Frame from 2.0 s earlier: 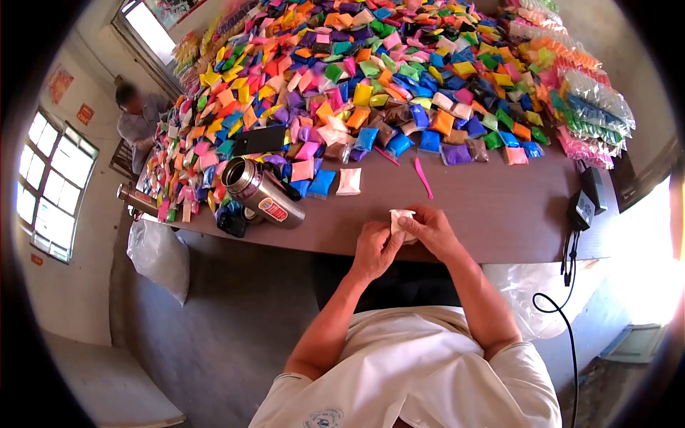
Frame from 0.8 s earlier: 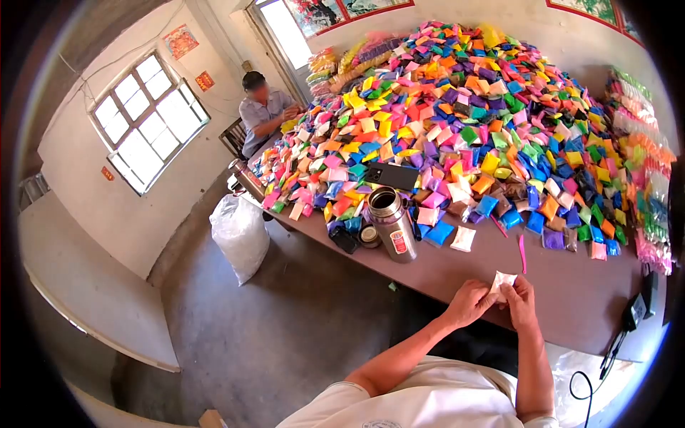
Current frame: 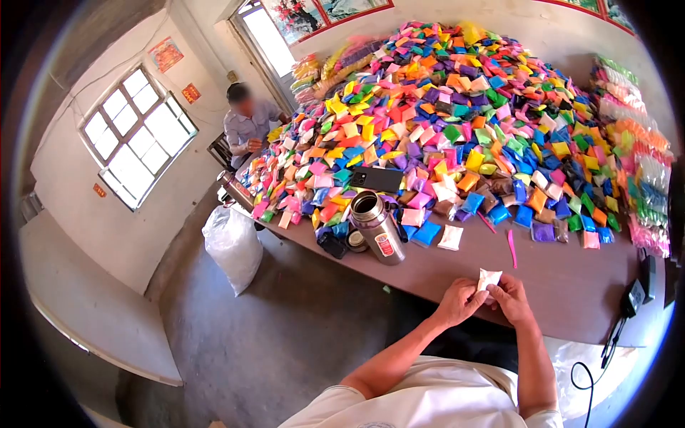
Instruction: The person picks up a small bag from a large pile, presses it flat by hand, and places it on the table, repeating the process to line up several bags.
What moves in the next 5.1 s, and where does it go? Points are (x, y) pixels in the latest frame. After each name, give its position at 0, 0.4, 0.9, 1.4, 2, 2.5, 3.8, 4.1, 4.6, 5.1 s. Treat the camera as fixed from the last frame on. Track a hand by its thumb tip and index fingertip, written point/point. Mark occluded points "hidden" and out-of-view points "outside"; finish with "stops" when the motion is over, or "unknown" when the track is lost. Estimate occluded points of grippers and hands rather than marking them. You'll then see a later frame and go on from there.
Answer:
right hand: (489, 284)/(485, 281) (488, 283)/(484, 284) (489, 280)/(495, 283) (501, 275)/(494, 278) (494, 277)/(491, 277) (490, 283)/(488, 286) (489, 284)/(484, 283) (490, 284)/(487, 279) (487, 284)/(484, 288) (481, 288)/(480, 290)

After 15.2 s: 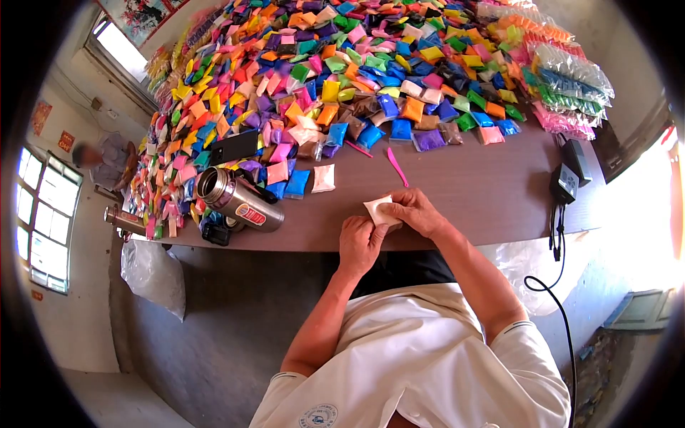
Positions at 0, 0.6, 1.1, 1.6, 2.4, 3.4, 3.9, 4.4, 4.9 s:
right hand: (382, 205)/(378, 209) (385, 202)/(381, 209) (383, 210)/(376, 211) (384, 216)/(388, 216) (385, 206)/(383, 205) (385, 210)/(385, 211) (380, 212)/(389, 214) (388, 220)/(383, 217) (387, 220)/(383, 216)

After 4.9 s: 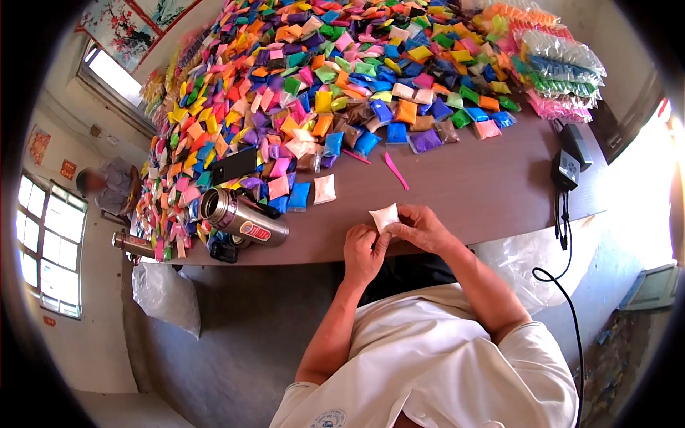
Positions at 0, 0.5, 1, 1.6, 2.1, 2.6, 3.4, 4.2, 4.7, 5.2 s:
small pale peach bag: (385, 219) (391, 221) (387, 221) (397, 205) (347, 183) stops
small pale peach bag: (301, 148) (301, 148) (301, 148) (301, 148) (301, 148) (301, 148) (298, 144) (391, 198) (393, 231) (392, 233)
right hand: (389, 225)/(384, 222) (384, 224)/(381, 220) (383, 220)/(384, 224) (395, 187)/(388, 195) (340, 178)/(348, 167) (339, 186)/(343, 178) (297, 151)/(293, 135) (389, 196)/(390, 188) (397, 234)/(399, 236) (401, 232)/(410, 234)

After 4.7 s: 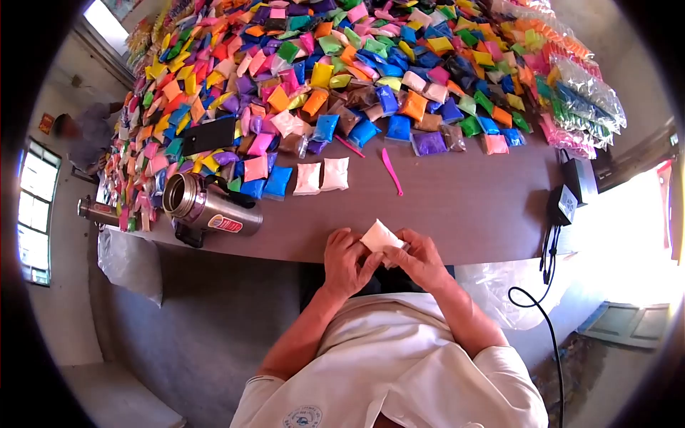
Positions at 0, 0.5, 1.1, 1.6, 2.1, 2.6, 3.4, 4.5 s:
right hand: (387, 248)/(387, 248) (391, 245)/(400, 247) (375, 231)/(370, 230) (371, 229)/(365, 228) (370, 226)/(368, 222) (367, 227)/(368, 222) (380, 238)/(378, 232) (381, 224)/(381, 217)

